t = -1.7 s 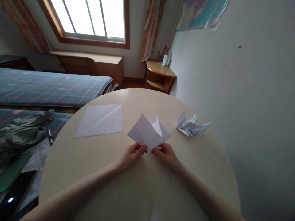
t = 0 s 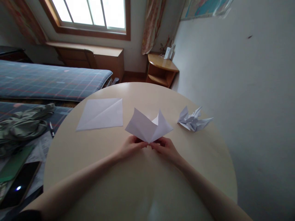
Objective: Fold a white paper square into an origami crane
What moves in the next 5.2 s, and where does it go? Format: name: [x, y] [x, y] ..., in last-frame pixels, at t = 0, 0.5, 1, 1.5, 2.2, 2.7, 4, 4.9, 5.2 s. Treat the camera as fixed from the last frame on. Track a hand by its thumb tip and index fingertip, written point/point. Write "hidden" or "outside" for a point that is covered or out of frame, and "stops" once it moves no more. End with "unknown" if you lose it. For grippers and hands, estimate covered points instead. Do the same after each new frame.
folded white origami paper: [149, 128] [150, 134] [151, 139] [152, 136] [153, 165] [151, 160] [154, 156] [155, 150] [155, 152]
left hand: [149, 144]/[150, 143] [150, 148]/[151, 150] [145, 138]/[142, 136] [142, 136]/[139, 135] [145, 153]/[143, 157] [145, 144]/[146, 148] [160, 172]/[154, 142] [146, 144]/[153, 140] [145, 143]/[147, 130]
right hand: [150, 144]/[149, 144] [147, 152]/[146, 150] [152, 148]/[154, 158] [160, 135]/[160, 131] [153, 152]/[154, 159] [155, 146]/[152, 149] [158, 138]/[160, 145] [160, 141]/[162, 134] [161, 140]/[159, 139]

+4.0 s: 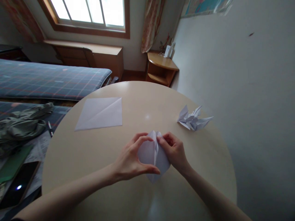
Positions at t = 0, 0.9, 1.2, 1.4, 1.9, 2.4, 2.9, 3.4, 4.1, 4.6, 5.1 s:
folded white origami paper: [154, 156] [155, 150] [154, 152] [154, 150] [154, 141] [150, 143] [151, 134] [152, 133] [153, 135] [154, 136] [151, 136]
left hand: [159, 172]/[154, 142] [146, 144]/[152, 140] [145, 142]/[146, 129] [148, 145]/[141, 125] [150, 149]/[145, 137] [139, 143]/[139, 135] [141, 135]/[139, 135] [139, 133]/[139, 131] [142, 138]/[141, 131] [139, 136]/[141, 130] [134, 131]/[138, 129]
right hand: [157, 137]/[160, 144] [159, 141]/[162, 133] [160, 140]/[159, 138] [160, 137]/[160, 137] [165, 135]/[168, 131] [164, 140]/[166, 138] [164, 133]/[167, 133] [163, 134]/[163, 126] [162, 136]/[164, 131] [162, 135]/[165, 131] [161, 138]/[160, 133]

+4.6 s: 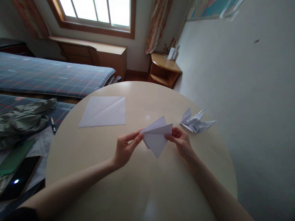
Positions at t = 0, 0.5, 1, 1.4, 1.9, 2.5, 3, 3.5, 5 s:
folded white origami paper: [157, 136] [154, 136] [150, 144] [150, 151] [152, 150] [156, 163] [156, 165] [156, 153] [160, 145]
left hand: [143, 136]/[145, 130] [138, 131]/[142, 129] [146, 136]/[145, 135] [149, 139]/[148, 140] [152, 144]/[149, 142] [155, 153]/[149, 156] [156, 156]/[150, 157] [157, 154]/[154, 145] [156, 149]/[152, 153]
right hand: [165, 136]/[168, 133] [164, 139]/[163, 134] [156, 151]/[154, 143] [157, 146]/[158, 141] [156, 143]/[159, 144] [155, 142]/[157, 147] [158, 140]/[161, 144] [165, 134]/[166, 138] [163, 135]/[163, 138]

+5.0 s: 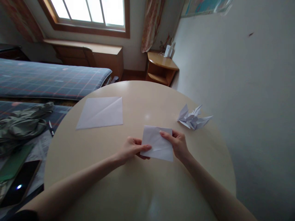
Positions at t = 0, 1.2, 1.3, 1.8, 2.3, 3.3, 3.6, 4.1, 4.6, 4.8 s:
folded white origami paper: [157, 143] [157, 153] [158, 156] [158, 156] [160, 164] [158, 165] [157, 163] [156, 160] [155, 160] [154, 163]
left hand: [153, 147]/[150, 151] [149, 151]/[155, 149] [149, 155]/[156, 154] [152, 153]/[149, 154] [156, 162]/[157, 159] [156, 164]/[158, 156] [156, 165]/[157, 156] [151, 163]/[157, 163] [156, 167]/[154, 156] [156, 167]/[154, 165]
right hand: [160, 133]/[161, 136] [152, 143]/[151, 147] [152, 140]/[152, 148] [171, 142]/[166, 143] [164, 149]/[163, 152] [164, 155]/[165, 153] [161, 158]/[162, 157] [161, 149]/[162, 153] [158, 150]/[159, 153] [155, 152]/[157, 156]

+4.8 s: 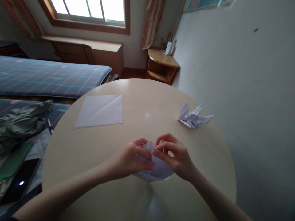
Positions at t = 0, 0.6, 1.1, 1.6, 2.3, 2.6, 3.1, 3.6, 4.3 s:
folded white origami paper: [153, 163] [153, 170] [152, 172] [150, 155] [148, 159] [147, 163] [145, 164] [143, 153] [143, 149]
left hand: [155, 167]/[153, 165] [156, 168]/[151, 172] [157, 171]/[151, 173] [152, 151]/[150, 154] [148, 146]/[147, 150] [149, 146]/[145, 151] [147, 140]/[144, 142] [141, 145]/[141, 132] [140, 145]/[139, 131]
right hand: [154, 151]/[156, 155] [151, 153]/[154, 156] [154, 148]/[153, 156] [155, 153]/[157, 144] [155, 154]/[157, 151] [154, 156]/[157, 155] [153, 155]/[155, 152] [153, 146]/[154, 145] [152, 143]/[154, 141]

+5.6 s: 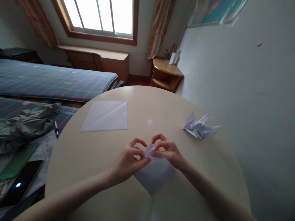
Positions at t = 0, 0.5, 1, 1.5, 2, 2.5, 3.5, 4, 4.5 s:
folded white origami paper: [153, 170] [155, 170] [149, 150] [143, 138] [153, 142] [151, 140] [151, 144] stops
left hand: [150, 159]/[145, 166] [151, 162]/[146, 167] [139, 137]/[137, 136] [131, 135]/[126, 130] [135, 126]/[135, 125] [145, 147]/[151, 144] [148, 140]/[153, 137] [150, 162]/[152, 138] [151, 162]/[153, 137]
right hand: [151, 154]/[154, 155] [153, 149]/[156, 154] [172, 137]/[154, 126] [154, 146]/[150, 130] [155, 131]/[152, 127] [155, 129]/[151, 125] [160, 144]/[154, 141] [159, 152]/[154, 141] [159, 149]/[155, 141]

